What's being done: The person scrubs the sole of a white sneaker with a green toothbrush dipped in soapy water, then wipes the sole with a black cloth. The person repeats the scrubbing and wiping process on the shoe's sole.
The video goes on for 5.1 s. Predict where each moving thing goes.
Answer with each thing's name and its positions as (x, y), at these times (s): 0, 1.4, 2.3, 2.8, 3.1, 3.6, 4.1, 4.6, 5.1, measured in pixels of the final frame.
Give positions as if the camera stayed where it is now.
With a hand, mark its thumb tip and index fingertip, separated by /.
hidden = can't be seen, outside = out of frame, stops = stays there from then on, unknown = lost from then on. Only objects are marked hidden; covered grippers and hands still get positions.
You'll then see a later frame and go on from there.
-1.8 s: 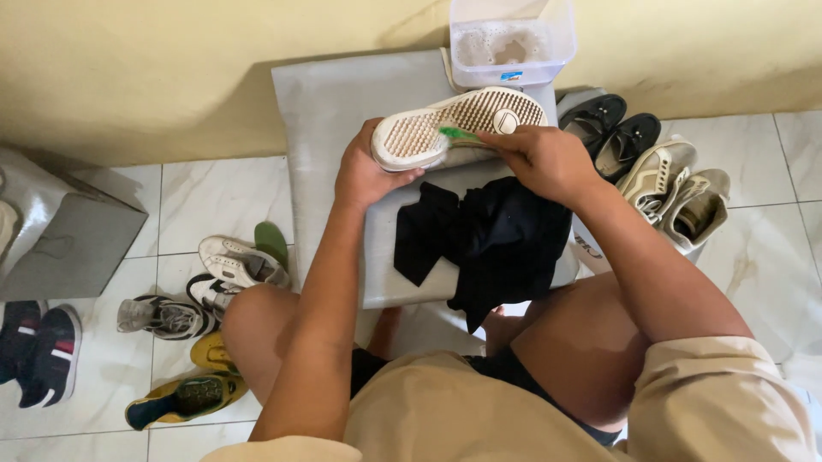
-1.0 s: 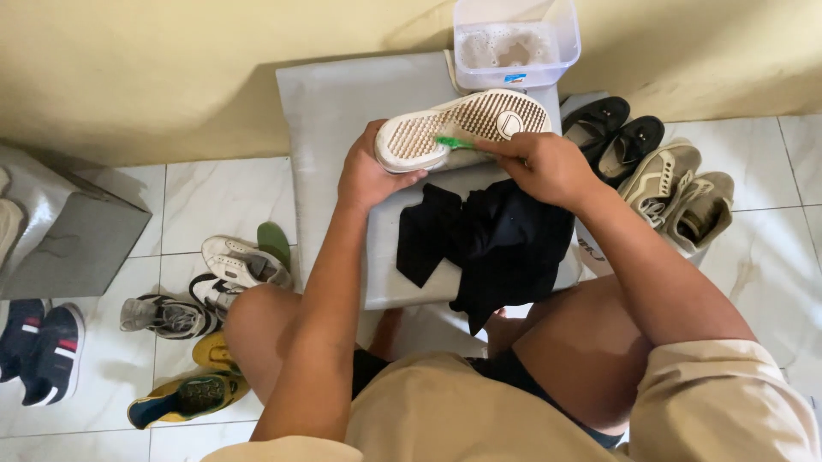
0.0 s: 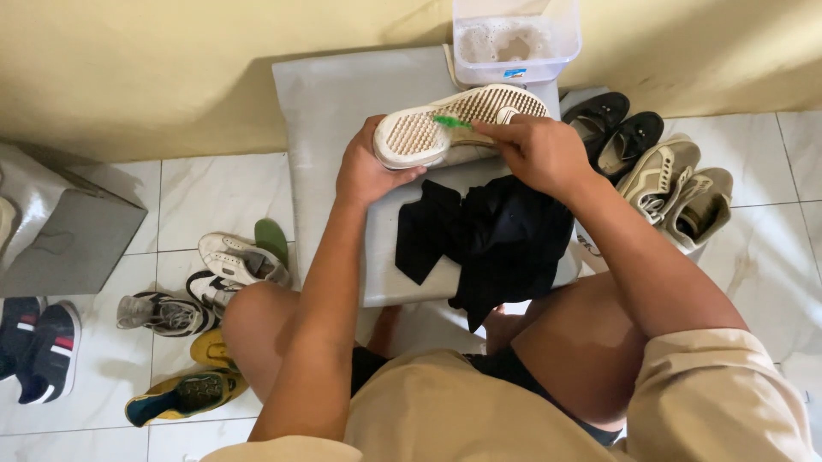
green toothbrush: (470, 126) (469, 126) (493, 103) (488, 110) (479, 124) (480, 123) (475, 124) (463, 130) (462, 135)
right hand: (504, 139)/(477, 126) (501, 140)/(478, 129) (521, 117)/(499, 106) (517, 122)/(497, 112) (509, 135)/(490, 125) (511, 133)/(489, 123) (505, 136)/(483, 127) (492, 144)/(468, 131) (483, 158)/(466, 140)

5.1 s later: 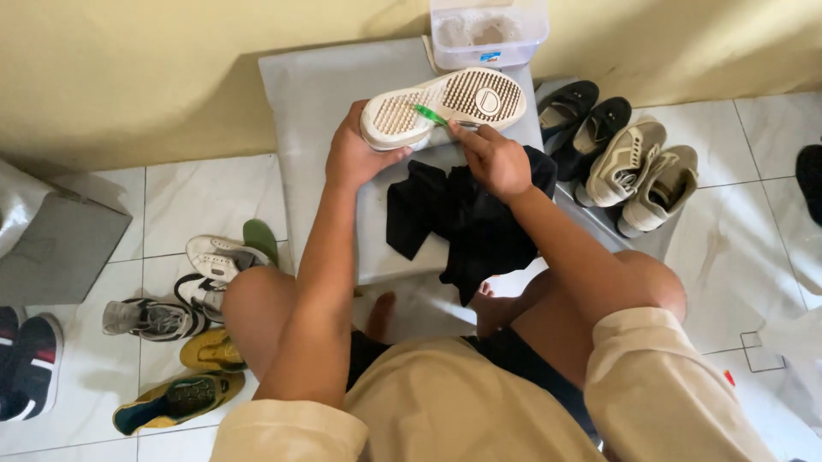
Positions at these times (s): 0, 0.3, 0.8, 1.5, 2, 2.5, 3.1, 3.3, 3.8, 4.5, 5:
green toothbrush: (446, 123) (447, 119) (454, 105) (442, 121) (445, 125) (448, 124) (442, 101) (430, 94) (422, 103) (422, 113) (417, 129)
left hand: (413, 155)/(379, 107) (416, 155)/(381, 110) (411, 158)/(372, 121) (405, 160)/(368, 119) (406, 163)/(370, 119) (405, 162)/(373, 105) (399, 162)/(375, 116) (400, 155)/(375, 94) (396, 159)/(378, 106) stops
right hand: (466, 145)/(449, 128) (467, 144)/(452, 123) (468, 132)/(456, 109) (460, 144)/(446, 125) (462, 146)/(450, 126) (467, 142)/(452, 119) (465, 116)/(447, 90) (458, 116)/(437, 98) (446, 119)/(425, 108) (446, 123)/(425, 107) (442, 134)/(419, 119)

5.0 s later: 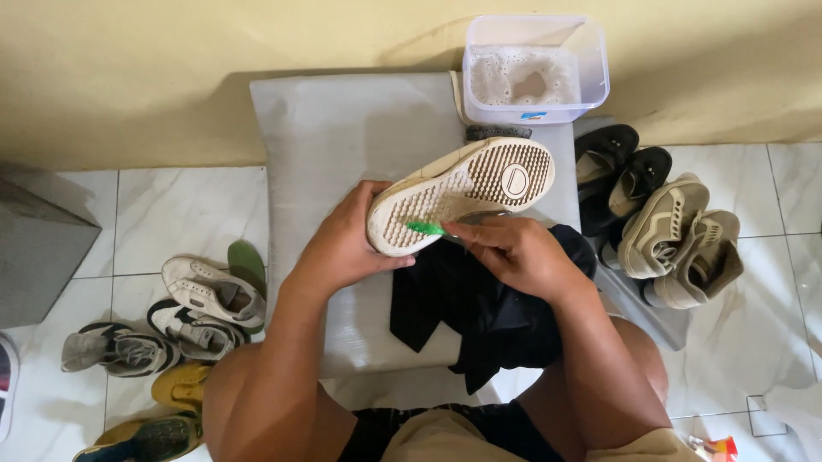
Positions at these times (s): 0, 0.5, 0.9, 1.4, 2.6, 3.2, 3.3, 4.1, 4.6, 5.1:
green toothbrush: (442, 232) (487, 204) (502, 185) (501, 186) (487, 171) (493, 178) (494, 176) (489, 195) (493, 188) (496, 180)
right hand: (472, 241)/(446, 222) (496, 209)/(494, 202) (511, 190)/(509, 190) (504, 188)/(508, 185) (516, 187)/(488, 171) (521, 194)/(495, 180) (524, 194)/(500, 181) (515, 206)/(496, 195) (520, 199)/(500, 190) (521, 193)/(503, 186)

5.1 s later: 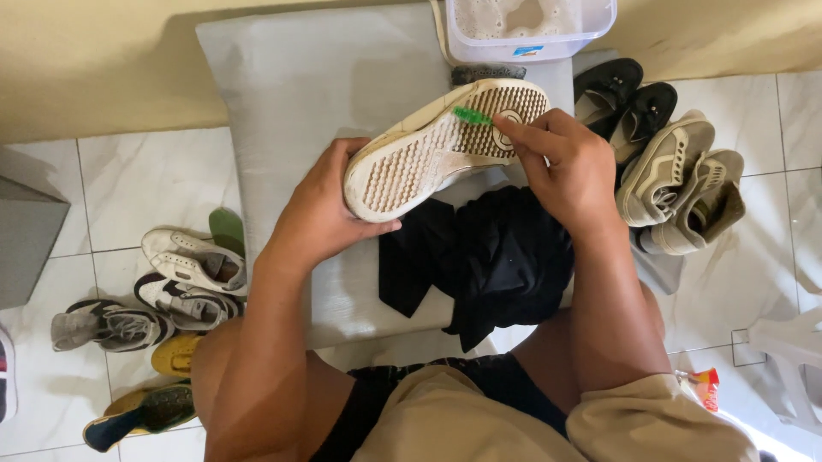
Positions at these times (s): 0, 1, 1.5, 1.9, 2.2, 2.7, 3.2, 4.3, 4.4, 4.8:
green toothbrush: (492, 122) (491, 125) (485, 143) (485, 143) (482, 151) (493, 130) (498, 129) (495, 135) (506, 122) (499, 129)
right hand: (521, 136)/(499, 129) (521, 135)/(499, 130) (511, 149)/(494, 143) (511, 141)/(493, 139) (505, 147)/(487, 147) (519, 135)/(498, 132) (521, 132)/(504, 127) (513, 138)/(500, 134) (523, 124)/(508, 117) (516, 135)/(501, 129)

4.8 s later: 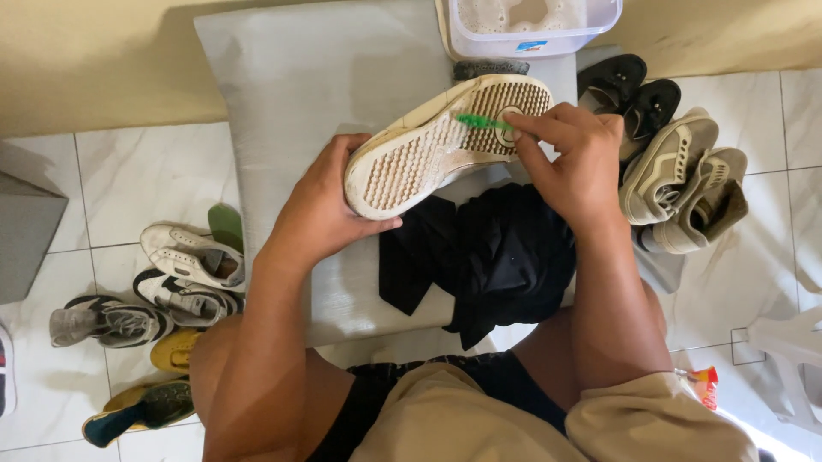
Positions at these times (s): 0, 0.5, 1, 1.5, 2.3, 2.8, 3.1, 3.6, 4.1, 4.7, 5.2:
green toothbrush: (502, 124) (505, 120) (509, 117) (498, 136) (494, 129) (492, 140) (493, 136) (494, 135) (510, 119) (499, 131) (501, 122)
right hand: (519, 131)/(504, 125) (517, 126)/(507, 115) (517, 118)/(509, 110) (506, 138)/(500, 132) (505, 130)/(500, 125) (493, 135)/(497, 132) (496, 134)/(498, 131) (495, 135)/(499, 132) (510, 119)/(517, 115) (499, 133)/(506, 126) (506, 124)/(507, 118)

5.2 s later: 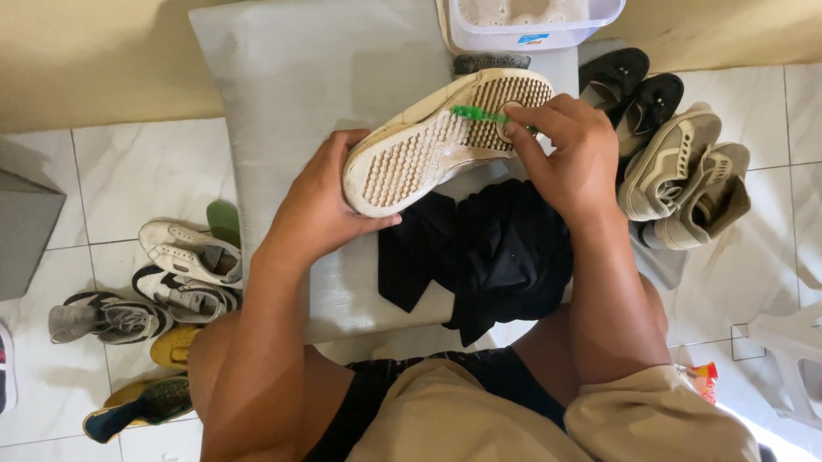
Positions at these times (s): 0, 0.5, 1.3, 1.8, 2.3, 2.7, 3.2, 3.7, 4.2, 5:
green toothbrush: (501, 119) (475, 146) (488, 118) (497, 142) (528, 103) (595, 41) (612, 30) (610, 6) outside outside
right hand: (506, 122)/(508, 115) (484, 149)/(478, 139) (515, 136)/(491, 109) (516, 149)/(507, 137) (546, 138)/(535, 90) (591, 98)/(623, 33) (655, 45)/(671, 36) (645, 20)/(648, 1) (640, 8)/outside (598, 58)/(595, 55)

